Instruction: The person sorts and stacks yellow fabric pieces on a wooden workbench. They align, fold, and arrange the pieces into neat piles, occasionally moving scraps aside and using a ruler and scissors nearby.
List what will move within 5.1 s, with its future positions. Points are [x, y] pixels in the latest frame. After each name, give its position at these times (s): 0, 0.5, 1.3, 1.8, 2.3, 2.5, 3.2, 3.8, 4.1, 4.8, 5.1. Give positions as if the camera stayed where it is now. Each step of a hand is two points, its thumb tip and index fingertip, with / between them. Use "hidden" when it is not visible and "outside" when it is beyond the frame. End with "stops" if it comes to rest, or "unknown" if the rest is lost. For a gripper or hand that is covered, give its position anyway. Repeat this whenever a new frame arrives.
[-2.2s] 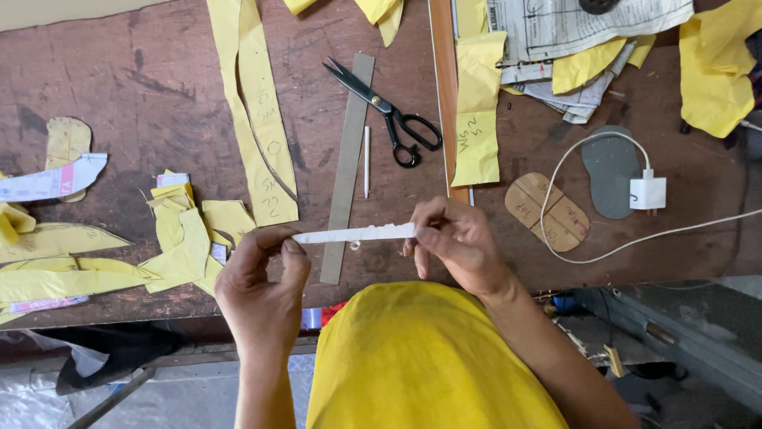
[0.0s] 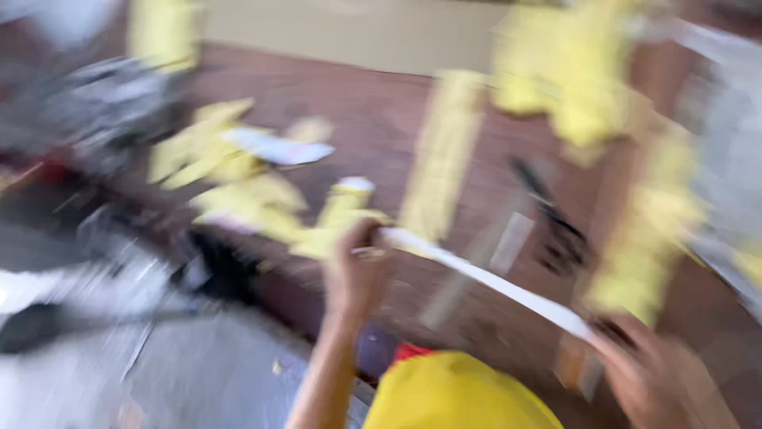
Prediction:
white paper strip: [482, 276] [445, 260] [314, 283] hidden hidden hidden hidden hidden hidden hidden hidden
left hand: [377, 245]/[377, 230] [352, 230]/[350, 223] [306, 266]/[309, 275] [274, 358]/[238, 356] [370, 346]/[362, 330] [378, 352]/[374, 336] [358, 331]/[357, 316] [296, 212]/[295, 190] [366, 169]/[370, 135] [408, 166]/[414, 114] [408, 171]/[418, 123]

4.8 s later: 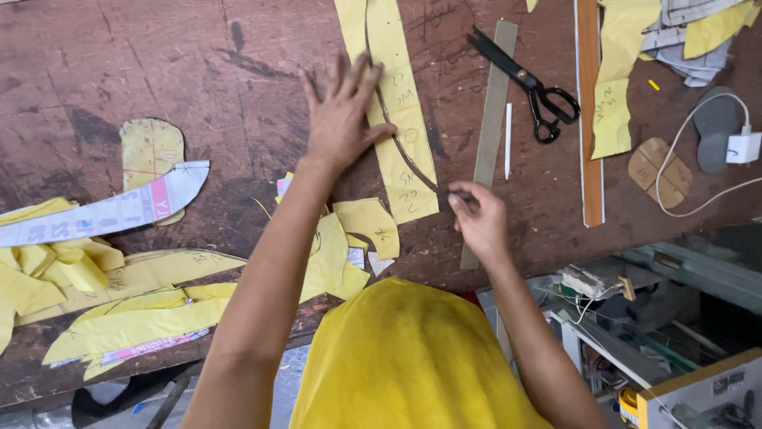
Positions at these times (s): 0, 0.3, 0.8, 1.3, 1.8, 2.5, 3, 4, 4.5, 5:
curved yellow pattern piece marked with a circle: [400, 95] [400, 95] [400, 95] [400, 95] [418, 80] [367, 175] [379, 216] [252, 310] [31, 372] [174, 319]
yellow pattern piece with curved cutout: [405, 191] [405, 191] [405, 191] [405, 191] [427, 170] [346, 196] [275, 263] outside outside outside
left hand: [401, 137]/[383, 64] [400, 142]/[388, 76] [401, 144]/[389, 76] [402, 148]/[369, 63] [394, 108]/[384, 84] [359, 143]/[331, 78] [260, 217]/[231, 182] outside outside [133, 289]/[103, 256]
right hand: [451, 198]/[452, 188] [413, 126]/[413, 119] [429, 114]/[431, 107] [444, 214]/[440, 204] [426, 108]/[428, 87] [395, 124]/[399, 113] [431, 166]/[427, 155] [312, 257]/[311, 247] [104, 320]/[110, 303] [251, 282]/[252, 269]

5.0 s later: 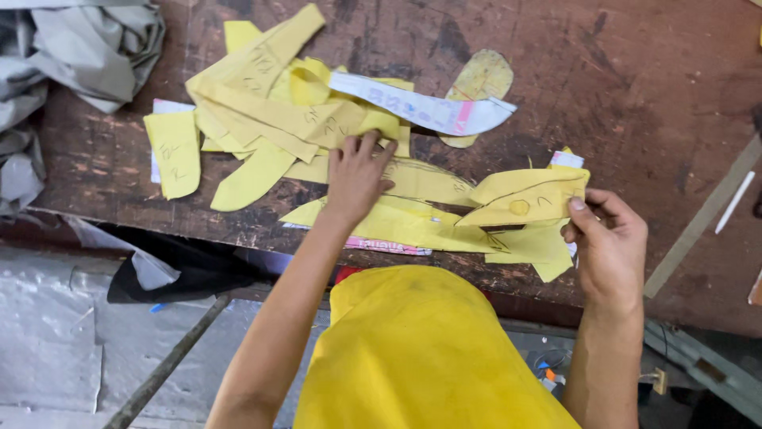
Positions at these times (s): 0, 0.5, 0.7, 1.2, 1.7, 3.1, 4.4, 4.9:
curved yellow pattern piece marked with a circle: [530, 203] [538, 221] [547, 220] [546, 209] [497, 233] [444, 214] [425, 236] [497, 140]
long tan curved pattern piece: [399, 179] [412, 179] [410, 176] [442, 129] [544, 126] [412, 230] hidden hidden
stack of curved yellow and pink-printed pieces: [393, 226] [393, 226] [393, 226] [393, 226] [393, 226] [393, 226] [407, 241] [501, 157]
left hand: [387, 186]/[391, 147] [405, 179]/[414, 155] [402, 176]/[413, 150] [437, 119]/[440, 104] [497, 154]/[495, 85] [447, 192]/[448, 159] [412, 250]/[411, 208] [513, 169]/[506, 132]
right hand: [572, 201]/[571, 192] [582, 220]/[582, 211] [588, 221]/[589, 212] [580, 213]/[579, 200] [509, 191]/[514, 173] [472, 181]/[469, 165] [452, 231]/[458, 229] [572, 242]/[571, 244]

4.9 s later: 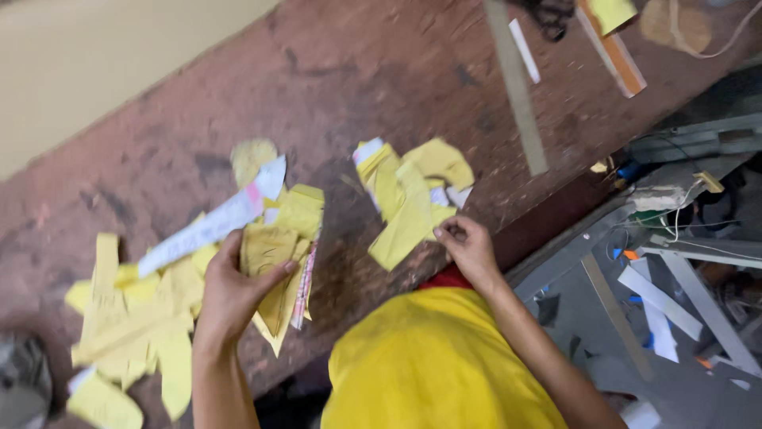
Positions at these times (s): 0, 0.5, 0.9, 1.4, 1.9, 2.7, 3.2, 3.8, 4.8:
curved yellow pattern piece marked with a circle: [269, 256] [438, 36] [438, 73] [434, 67] [434, 67] [434, 67] [436, 38] [470, 76] outside
stack of curved yellow and pink-printed pieces: [292, 256] [469, 33] [458, 74] [445, 72] [445, 72] [445, 72] [451, 59] [471, 70] outside
crinkled yellow rectangular piece: [610, 12] [610, 12] outside outside [586, 32] [430, 142] [470, 113] [470, 113] hidden
left hand: [292, 271]/[273, 243] [455, 9]/outside [447, 61]/[397, 40] [517, 47]/[479, 33] [577, 62]/[558, 64] [384, 176]/[360, 156] [448, 55]/[396, 26] [448, 70]/[417, 60] outside
right hand: [435, 235]/[437, 235] [548, 115]/[545, 116] outside outside [581, 41]/[574, 36] [524, 112]/[520, 114] [554, 111]/[542, 109] [538, 80]/[530, 80] [548, 8]/outside

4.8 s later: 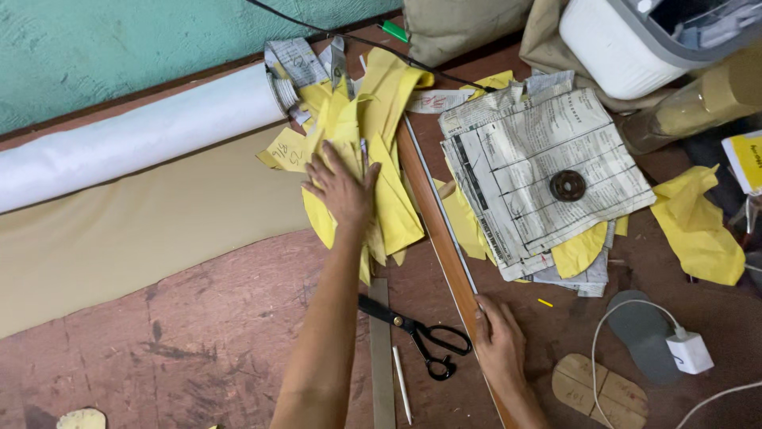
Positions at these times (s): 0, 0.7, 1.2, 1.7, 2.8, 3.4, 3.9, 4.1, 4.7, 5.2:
curved yellow pattern piece marked with a circle: [352, 179] [383, 209] stops
stack of curved yellow and pink-printed pieces: [355, 197] [397, 200] [397, 200] [397, 200] hidden hidden hidden hidden hidden hidden
heap of yellow pattern pieces: [375, 155] [375, 155] [402, 212] [425, 197] stops
white curved piece with red writing: [438, 101] [438, 101] [438, 101] [438, 101] hidden [462, 85] [424, 45] [354, 134] [289, 258] [289, 258]
crumpled newspaper piece: [304, 62] [340, 26] [405, 122] [419, 110] stops
short yellow fabric strip: hidden hidden [348, 104] [337, 118] hidden hidden [388, 204] stops
stack of newspaper patterns: [545, 176] [545, 176] [545, 176] [545, 176] [545, 176] [545, 176] [545, 176] [545, 176] [552, 159] [552, 184]
left hand: [379, 166]/[322, 145] [376, 53]/[341, 7] [387, 149]/[376, 132] [341, 95]/[348, 77] [460, 90]/[457, 66] [455, 97]/[457, 82] [449, 43]/[436, 9] [396, 122]/[369, 89] [560, 183]/[560, 142] [558, 195]/[550, 163]
right hand: [483, 314]/[481, 298] [503, 291]/[503, 285] [502, 287]/[503, 281] [500, 285]/[501, 280] [501, 277]/[504, 269] [511, 267]/[513, 262] [508, 275]/[510, 269] [499, 280]/[501, 275] [571, 192]/[587, 147] [567, 206]/[596, 169]

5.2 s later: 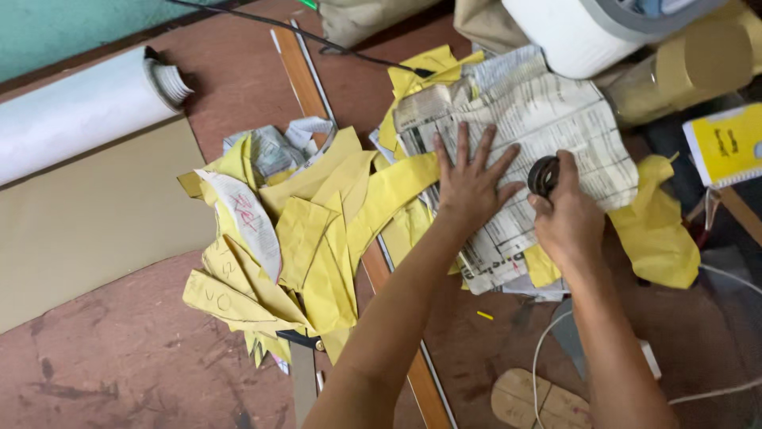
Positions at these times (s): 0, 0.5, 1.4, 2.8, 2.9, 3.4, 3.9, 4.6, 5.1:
curved yellow pattern piece marked with a circle: [236, 305] [236, 305] [236, 305] [196, 380] [192, 352] [196, 326] [224, 282] hidden hidden
heap of yellow pattern pieces: [298, 244] [286, 288] [280, 287] [215, 288] [208, 273] [196, 275] [200, 272] [229, 236] [177, 265]
white curved piece with red writing: [248, 220] [248, 220] [248, 220] [152, 311] [148, 291] [135, 275] [141, 245] hidden hidden
crumpled newspaper piece: [283, 145] [283, 145] [283, 145] [231, 214] [231, 200] [211, 195] [211, 195] [238, 174] [188, 202]
stack of newspaper patterns: [518, 167] [505, 206] [496, 200] stops
round dark metal weight: [545, 176] [509, 194] [506, 180] stops
long wooden ruler: [375, 262] [375, 262] [381, 300] [368, 294] [361, 292] [361, 278] stops
left hand: [521, 183]/[515, 143] [361, 241]/[354, 213] [359, 293]/[348, 269] [290, 334]/[233, 317] [284, 306]/[228, 290] [234, 332]/[177, 351] [218, 316]/[185, 318] [209, 266]/[198, 280] [162, 284]/[114, 282]
right hand: [532, 196]/[566, 151] [507, 213]/[526, 169] [433, 353]/[432, 319] [432, 359]/[424, 335] [427, 367]/[418, 344] [399, 405]/[393, 374] [403, 398]/[403, 367] [406, 407]/[405, 380] [403, 406]/[401, 379]

